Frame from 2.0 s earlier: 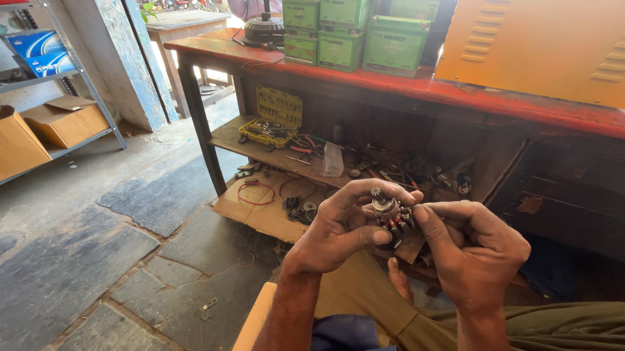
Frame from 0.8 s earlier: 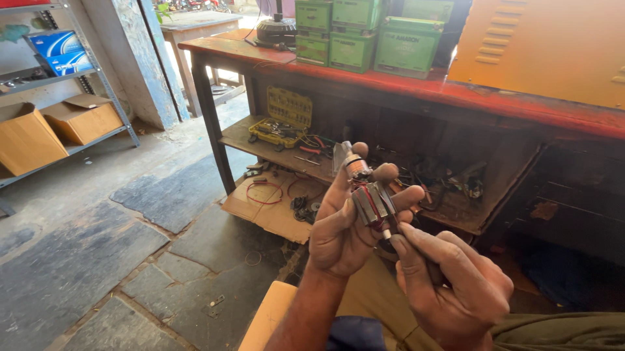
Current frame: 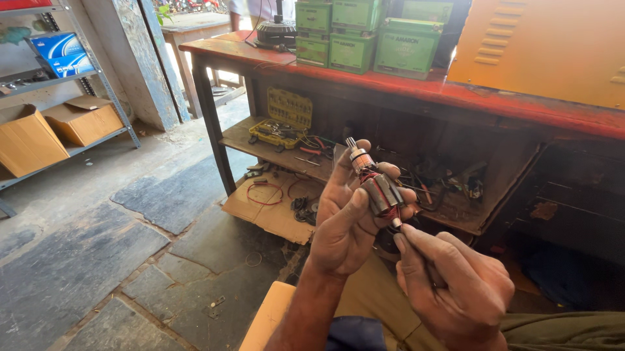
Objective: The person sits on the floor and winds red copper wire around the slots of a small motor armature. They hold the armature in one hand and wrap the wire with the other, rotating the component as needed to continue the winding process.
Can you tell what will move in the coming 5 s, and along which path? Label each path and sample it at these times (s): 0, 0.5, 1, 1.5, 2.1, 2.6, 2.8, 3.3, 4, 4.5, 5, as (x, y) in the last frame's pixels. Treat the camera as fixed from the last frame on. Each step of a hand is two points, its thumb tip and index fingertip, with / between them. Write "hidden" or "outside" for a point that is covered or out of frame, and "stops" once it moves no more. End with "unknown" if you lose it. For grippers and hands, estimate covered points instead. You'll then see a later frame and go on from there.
small motor armature: (380, 193) (385, 200) (395, 214) (411, 220) (422, 234) (422, 226) (423, 227) (413, 227) (389, 196) (390, 196) (385, 199)
left hand: (358, 187)/(365, 143) (386, 196)/(377, 153) (403, 199)/(397, 172) (421, 219)/(414, 179) (430, 269)/(426, 181) (429, 252)/(426, 178) (427, 249)/(427, 180) (402, 249)/(408, 194) (368, 195)/(376, 148) (374, 193)/(376, 149) (386, 191)/(379, 160)
right hand: (400, 235)/(409, 222) (404, 239)/(410, 221) (427, 233)/(421, 220) (436, 221)/(448, 212) (444, 224)/(455, 218) (447, 218)/(452, 209) (447, 217)/(453, 207) (447, 217)/(448, 209) (418, 223)/(420, 210) (414, 231)/(415, 221) (413, 234)/(407, 217)

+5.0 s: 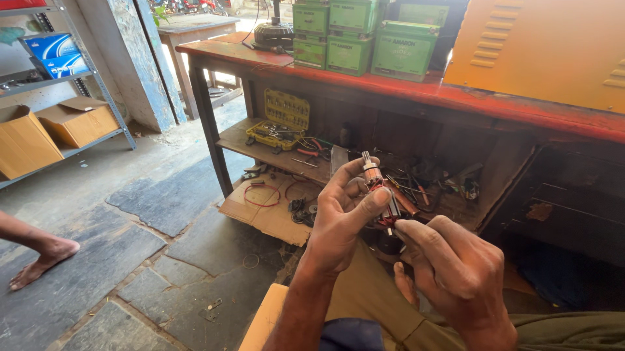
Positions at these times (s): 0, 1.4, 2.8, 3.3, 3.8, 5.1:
small motor armature: (382, 200) (404, 224) (412, 229) (386, 197) (384, 194) (387, 207)
left hand: (383, 192)/(375, 162) (410, 230)/(415, 182) (401, 243)/(407, 181) (368, 194)/(367, 148) (366, 188)/(366, 145) (398, 199)/(388, 166)
right hand: (410, 235)/(404, 218) (423, 210)/(435, 203) (437, 213)/(440, 204) (417, 218)/(416, 214) (408, 237)/(410, 223) (415, 238)/(412, 223)

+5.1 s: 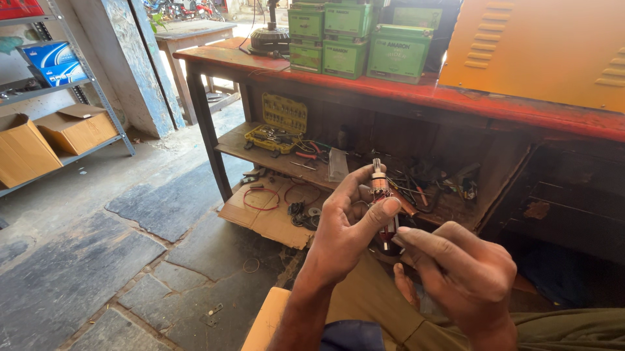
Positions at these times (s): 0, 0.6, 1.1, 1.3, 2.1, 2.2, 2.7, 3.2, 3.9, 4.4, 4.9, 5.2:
small motor armature: (383, 210) (397, 220) (398, 226) (402, 225) (406, 242) (406, 244) (399, 231) (387, 210) (382, 199) (392, 208) (404, 220) (409, 226)
left hand: (393, 202)/(383, 169) (407, 224)/(399, 173) (412, 251)/(409, 180) (412, 248)/(410, 180) (401, 262)/(419, 213) (400, 264)/(418, 219) (385, 252)/(392, 194) (368, 203)/(374, 152) (364, 191)/(371, 154) (386, 199)/(386, 169) (410, 215)/(407, 180) (416, 234)/(417, 181)
right hand: (410, 241)/(407, 226) (419, 223)/(423, 213) (426, 223)/(439, 216) (427, 220)/(435, 213) (436, 221)/(438, 213) (438, 223)/(440, 214) (432, 226)/(432, 219) (417, 233)/(422, 219) (408, 240)/(412, 224) (409, 250)/(410, 233) (434, 229)/(437, 217) (433, 226)/(441, 213)

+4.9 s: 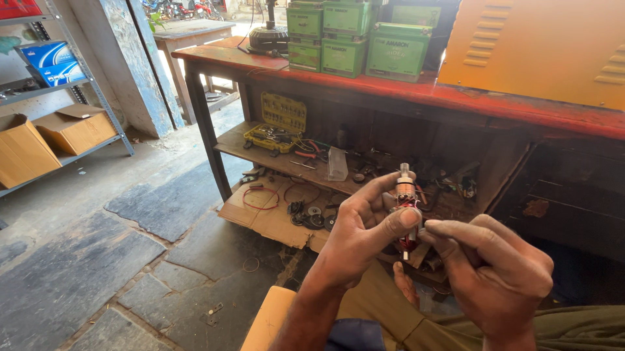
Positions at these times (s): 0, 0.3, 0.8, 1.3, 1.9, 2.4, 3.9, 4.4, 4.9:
small motor armature: (406, 218) (411, 224) (420, 228) (420, 226) (414, 228) (400, 232) (391, 204) (391, 196) (396, 208)
left hand: (412, 213)/(409, 178) (419, 232)/(419, 179) (432, 251)/(427, 177) (430, 246)/(426, 184) (400, 230)/(405, 172) (379, 224)/(396, 168) (371, 193)/(380, 159) (375, 185)/(376, 160) (399, 197)/(390, 168)
right hand: (436, 227)/(439, 215) (435, 224)/(444, 211) (444, 216)/(453, 207) (448, 214)/(453, 210) (447, 215)/(451, 212) (451, 221)/(452, 214) (420, 235)/(417, 226) (417, 244)/(419, 231) (415, 237)/(415, 223)

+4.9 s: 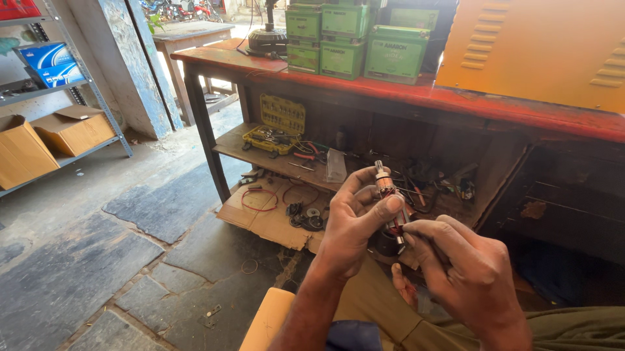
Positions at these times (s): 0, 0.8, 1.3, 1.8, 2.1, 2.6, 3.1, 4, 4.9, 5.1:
small motor armature: (392, 210) (396, 218) (408, 215) (406, 218) (404, 218) (408, 218) (412, 218) (397, 212) (376, 192) (379, 192)
bundle of red copper wire: (411, 292) (411, 292) (411, 292) (411, 292) (411, 292) (411, 292) (411, 292) (414, 288) (427, 300) (423, 299)
left hand: (395, 199)/(386, 170) (400, 207)/(403, 181) (417, 226)/(419, 180) (422, 237)/(410, 171) (417, 235)/(414, 186) (416, 233)/(415, 185) (413, 239)/(424, 194) (380, 214)/(394, 172) (356, 183)/(379, 165) (360, 184)/(377, 164)
right hand: (411, 239)/(411, 225) (415, 222)/(417, 212) (415, 221)/(420, 211) (422, 217)/(426, 209) (424, 213)/(431, 204) (427, 211)/(432, 201) (436, 212)/(441, 201) (428, 216)/(430, 203) (415, 232)/(414, 219) (410, 241)/(409, 227)

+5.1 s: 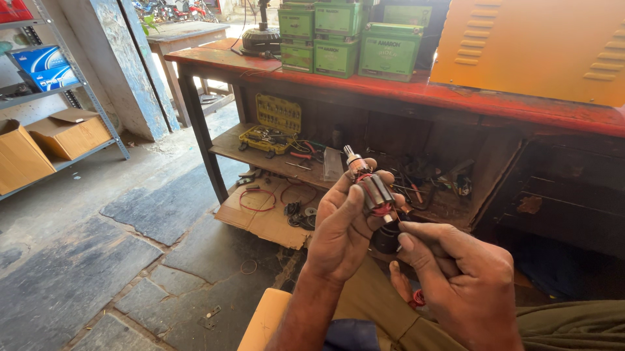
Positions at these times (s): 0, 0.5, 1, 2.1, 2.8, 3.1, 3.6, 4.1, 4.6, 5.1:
small motor armature: (374, 192) (384, 200) (394, 211) (413, 227) (422, 241) (409, 228) (386, 204) (379, 198) (382, 207) (395, 212)
bundle of red copper wire: (418, 298) (420, 297) (424, 294) (427, 293) (421, 293) (420, 293) (406, 277) (410, 293) (410, 290) (422, 294)
left hand: (355, 184)/(371, 163) (381, 193)/(381, 175) (402, 207)/(402, 187) (425, 246)/(423, 189) (421, 265)/(425, 226) (397, 242)/(408, 194) (362, 196)/(385, 163) (359, 191)/(375, 161) (384, 204)/(376, 169) (406, 212)/(400, 179)
right hand: (405, 240)/(404, 226) (405, 246)/(404, 234) (421, 226)/(423, 215) (436, 214)/(444, 206) (445, 218)/(447, 208) (437, 217)/(437, 205) (417, 231)/(427, 214) (408, 241)/(415, 226) (402, 244)/(407, 227) (428, 226)/(427, 216)

